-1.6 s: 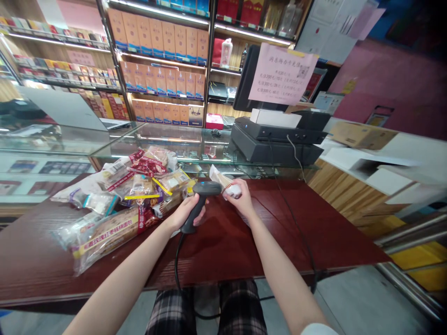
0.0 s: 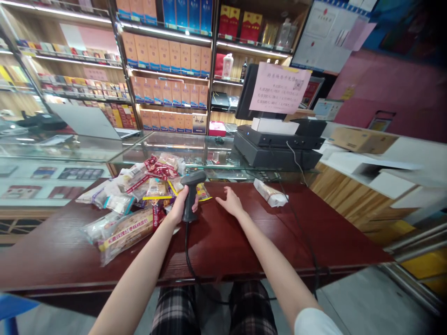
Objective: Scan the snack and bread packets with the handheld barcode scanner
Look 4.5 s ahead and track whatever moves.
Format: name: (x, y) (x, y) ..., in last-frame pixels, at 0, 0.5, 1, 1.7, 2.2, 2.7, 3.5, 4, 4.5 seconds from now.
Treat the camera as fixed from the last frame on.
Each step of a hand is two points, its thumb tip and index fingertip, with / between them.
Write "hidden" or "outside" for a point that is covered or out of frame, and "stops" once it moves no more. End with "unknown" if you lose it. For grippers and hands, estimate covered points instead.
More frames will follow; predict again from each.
black handheld barcode scanner: (191, 192) (179, 188) (184, 191) (190, 194) (200, 200) (203, 207) (208, 201) (186, 192) (191, 195)
small yellow-edged snack packet: (203, 193) (194, 188) (223, 191) (241, 186) (233, 188) (235, 189) (254, 192) (254, 196) (254, 196)
small yellow-edged snack packet: (175, 186) (175, 186) (175, 186) (175, 186) (175, 186) (175, 186) (175, 186) (219, 200) (227, 196)
left hand: (186, 185)/(194, 196) (172, 181)/(187, 194) unknown
right hand: (224, 195)/(227, 187) (197, 200)/(203, 191) (227, 201)/(230, 194) (242, 187)/(236, 187) (235, 191)/(227, 188) (235, 188)/(226, 187) (254, 196)/(254, 191) (227, 205)/(218, 197) (229, 199)/(229, 195)

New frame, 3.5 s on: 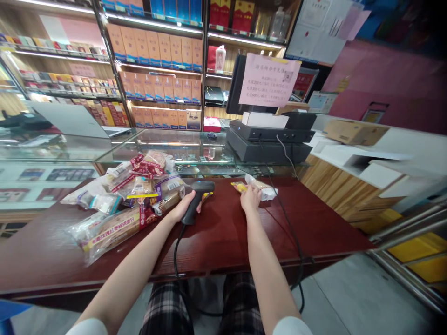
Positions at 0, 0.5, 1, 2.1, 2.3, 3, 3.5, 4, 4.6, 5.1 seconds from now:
black handheld barcode scanner: (195, 198) (172, 190) (178, 193) (192, 205) (192, 205) (188, 200) (167, 189) (122, 168) (123, 172) (141, 182)
small yellow-edged snack packet: (207, 195) (203, 196) (213, 192) (216, 187) (216, 187) (240, 184) (243, 186) (236, 186) stops
red-ended bread packet: (151, 164) (151, 164) (151, 164) (151, 164) (151, 164) (151, 164) (151, 164) (151, 164) (153, 165) (166, 170)
left hand: (194, 190)/(200, 204) (166, 182)/(181, 188) (174, 184)/(188, 190) (193, 194)/(201, 206) (194, 195)/(201, 207) (189, 192)/(199, 198) (162, 182)/(180, 186) (112, 162)/(135, 167) (115, 163)/(133, 172) (135, 173)/(153, 178)
right hand: (244, 191)/(244, 186) (217, 201)/(208, 194) (219, 195)/(219, 191) (224, 182)/(220, 185) (224, 182)/(220, 184) (242, 187)/(242, 180) (239, 194)/(236, 190) (213, 185)/(212, 176) (154, 179)/(160, 172) (163, 186)/(172, 177)

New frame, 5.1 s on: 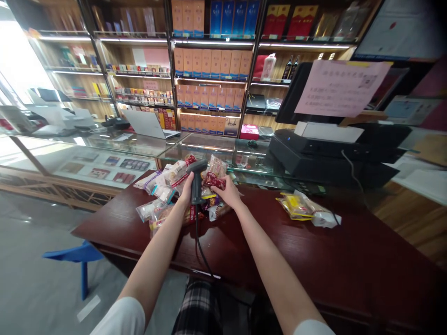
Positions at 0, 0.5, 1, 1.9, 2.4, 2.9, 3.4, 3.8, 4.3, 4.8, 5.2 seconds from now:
black handheld barcode scanner: (196, 181) (209, 182) (239, 192) (236, 196) (214, 180) (214, 182) (224, 186) (224, 188) (225, 189) stops
red-ended bread packet: (216, 173) (241, 176) (281, 186) (277, 190) (304, 196) (308, 196) (317, 203) stops
white-ended bread packet: (219, 210) (219, 210) (219, 210) (219, 210) (219, 210) (219, 210) (219, 210) (251, 215) (266, 210) (277, 203) (286, 197)
left hand: (194, 172)/(205, 179) (211, 172)/(215, 182) (243, 182)/(243, 195) (239, 188)/(241, 200) (211, 174)/(219, 178) (215, 173)/(219, 182) (223, 177)/(230, 185) (222, 179)/(230, 186) (223, 180)/(232, 187) (224, 180)/(232, 187) (227, 182)/(235, 189)
right hand: (212, 187)/(220, 180) (250, 181)/(247, 175) (284, 195)/(283, 195) (281, 201)/(281, 193) (292, 206)/(300, 195) (297, 199)/(300, 194) (271, 203)/(267, 199) (252, 213)/(253, 212) (257, 212)/(257, 202) (263, 212)/(262, 199) (280, 198)/(280, 191)

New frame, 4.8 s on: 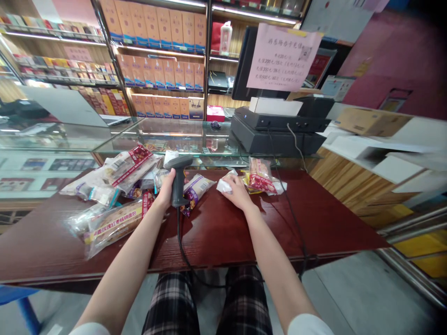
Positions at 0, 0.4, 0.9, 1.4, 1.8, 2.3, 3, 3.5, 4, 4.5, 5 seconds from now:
black handheld barcode scanner: (178, 178) (181, 179) (186, 183) (192, 189) (194, 189) (194, 190) (189, 184) (191, 186) (185, 181) (188, 182) (190, 183)
red-ended bread packet: (261, 176) (261, 176) (261, 176) (261, 176) (261, 176) (261, 176) (261, 176) (271, 180) (280, 182) stops
white-ended bread packet: (227, 182) (227, 176) (230, 171) (222, 170) (220, 168) (217, 169) (238, 170) (242, 170) (254, 175) (261, 184) (261, 184)
purple-trimmed bread packet: (198, 189) (198, 189) (198, 189) (198, 189) (198, 189) (198, 189) (198, 189) (198, 189) (198, 189) (206, 194) (214, 192)
left hand: (173, 168)/(187, 174) (176, 170)/(190, 176) (182, 172)/(195, 185) (193, 179)/(203, 186) (194, 179)/(205, 189) (197, 178)/(204, 191) (189, 174)/(195, 185) (190, 174)/(201, 184) (181, 169)/(192, 180) (184, 171)/(195, 179) (185, 173)/(197, 181)
right hand: (224, 193)/(222, 180) (235, 177)/(236, 170) (239, 178)/(239, 168) (235, 182)/(234, 175) (235, 183)/(229, 178) (232, 186)/(226, 177) (243, 183)/(238, 174) (242, 182)/(240, 171) (253, 185)/(250, 177) (216, 189)/(223, 178) (217, 193)/(216, 175)

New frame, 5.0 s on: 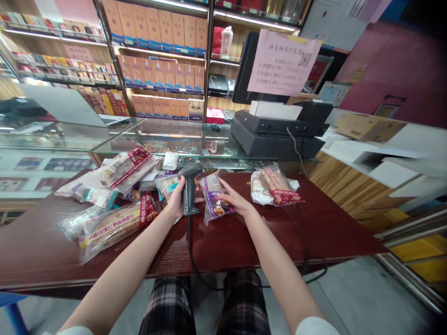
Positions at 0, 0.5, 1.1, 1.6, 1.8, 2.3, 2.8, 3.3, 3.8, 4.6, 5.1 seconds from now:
black handheld barcode scanner: (189, 185) (188, 184) (197, 187) (199, 188) (199, 188) (180, 180) (171, 178) (176, 178) (180, 181) (184, 182) (184, 183)
purple-trimmed bread packet: (215, 196) (221, 184) (229, 179) (228, 187) (228, 189) (239, 183) (245, 183) stops
small blue-edged snack packet: (166, 187) (166, 187) (166, 187) (166, 187) (166, 187) (166, 187) (166, 187) (166, 187) (201, 189) (212, 200) (211, 198)
left hand: (185, 175)/(197, 183) (187, 174)/(198, 183) (201, 191)/(205, 193) (204, 190)/(203, 197) (204, 189)/(203, 197) (183, 172)/(187, 182) (171, 168)/(176, 177) (171, 168)/(183, 174) (177, 171)/(186, 177) (180, 171)/(189, 178) (181, 171)/(191, 178)
right hand: (217, 196)/(216, 178) (223, 190)/(226, 176) (234, 186)/(236, 178) (233, 187)/(235, 181) (231, 187)/(234, 181) (246, 180)/(251, 177) (241, 187)/(239, 185) (226, 186)/(221, 182) (213, 197)/(209, 195) (212, 202)/(216, 188) (216, 195)/(218, 182)

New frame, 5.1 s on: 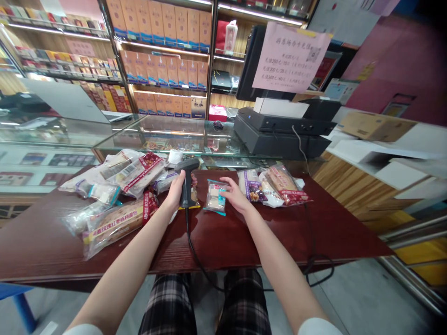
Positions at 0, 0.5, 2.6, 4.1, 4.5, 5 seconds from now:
black handheld barcode scanner: (186, 181) (188, 182) (201, 193) (190, 185) stops
small blue-edged snack packet: (217, 197) (226, 186) (235, 190) (258, 181) stops
small yellow-edged snack packet: (193, 199) (193, 199) (193, 199) (193, 199) (193, 199) (209, 190)
left hand: (184, 168)/(193, 176) (186, 169)/(195, 177) (202, 184)/(213, 192) (192, 173)/(196, 183) (185, 171)/(190, 180) (188, 171)/(193, 180)
right hand: (219, 194)/(220, 180) (232, 183)/(234, 176) (236, 179)/(233, 178) (238, 182)/(233, 177) (212, 198)/(207, 192) (209, 203)/(217, 181)

